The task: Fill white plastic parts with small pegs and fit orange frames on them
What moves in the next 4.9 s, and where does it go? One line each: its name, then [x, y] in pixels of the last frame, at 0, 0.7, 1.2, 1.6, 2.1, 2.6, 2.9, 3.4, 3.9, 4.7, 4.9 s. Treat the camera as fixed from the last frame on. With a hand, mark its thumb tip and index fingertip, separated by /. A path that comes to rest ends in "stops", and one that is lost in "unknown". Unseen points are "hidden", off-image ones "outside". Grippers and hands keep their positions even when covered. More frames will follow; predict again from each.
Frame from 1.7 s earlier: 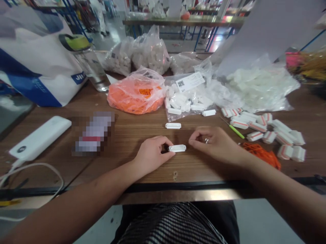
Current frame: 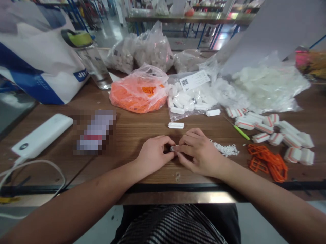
right hand: [179, 152]/[175, 153] [211, 138]/[212, 143] [183, 145]/[185, 148] [178, 146]/[180, 149] [186, 146]/[184, 150] [213, 139]/[212, 144] [210, 138]/[209, 142] [180, 145]/[181, 149] [179, 147]/[181, 152] [182, 149]/[183, 154] [205, 136]/[203, 140]

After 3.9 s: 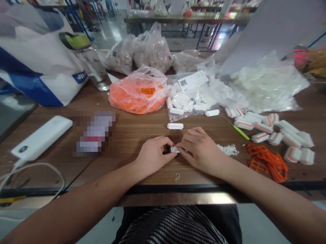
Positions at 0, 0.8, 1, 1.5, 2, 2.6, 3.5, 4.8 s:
right hand: [179, 148]/[180, 153] [181, 150]/[183, 155] [204, 137]/[203, 141] [212, 141]/[209, 144] [208, 142]/[209, 145] [210, 142]/[210, 145] [178, 148]/[179, 151] [209, 140]/[211, 147]

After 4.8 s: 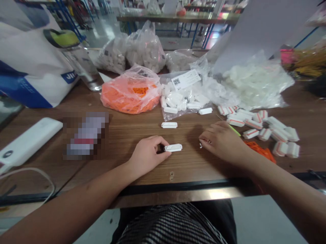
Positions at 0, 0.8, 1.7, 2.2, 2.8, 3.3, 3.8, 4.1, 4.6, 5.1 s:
right hand: [202, 139]/[204, 145] [174, 145]/[174, 149] [182, 147]/[178, 148] [209, 141]/[209, 145] [202, 142]/[202, 146] [176, 145]/[176, 148] [178, 145]/[173, 147] [176, 150]/[177, 154] [208, 139]/[208, 143] [206, 140]/[206, 146]

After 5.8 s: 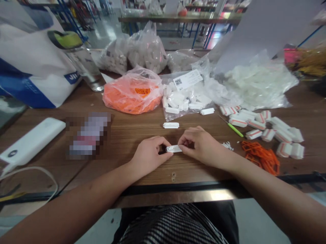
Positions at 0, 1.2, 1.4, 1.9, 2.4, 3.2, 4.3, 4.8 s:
right hand: [180, 147]/[182, 150] [209, 142]/[207, 146] [207, 142]/[206, 147] [205, 142]/[206, 145] [180, 145]/[181, 148] [184, 147]/[184, 151] [208, 137]/[208, 139] [210, 135]/[209, 137]

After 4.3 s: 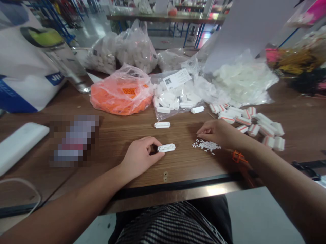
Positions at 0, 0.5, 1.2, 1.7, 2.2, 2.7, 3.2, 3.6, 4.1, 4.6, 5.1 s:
small white peg: hidden hidden hidden hidden hidden hidden hidden hidden hidden [199, 142] [180, 143]
right hand: [199, 135]/[199, 137] [201, 133]/[200, 135] [199, 135]/[201, 138] [170, 147]/[172, 150] [169, 150]/[169, 153] [199, 136]/[199, 139] [198, 139]/[199, 143] [171, 147]/[173, 150] [174, 151]/[172, 151] [200, 140]/[201, 144] [185, 142]/[185, 145]

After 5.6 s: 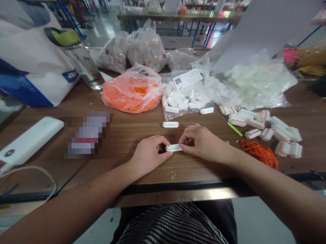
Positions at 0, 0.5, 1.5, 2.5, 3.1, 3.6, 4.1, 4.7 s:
right hand: [182, 144]/[182, 148] [181, 144]/[181, 148] [213, 138]/[214, 143] [216, 140]/[214, 144] [182, 145]/[183, 149] [179, 149]/[181, 153] [228, 136]/[227, 141] [240, 139]/[242, 146]

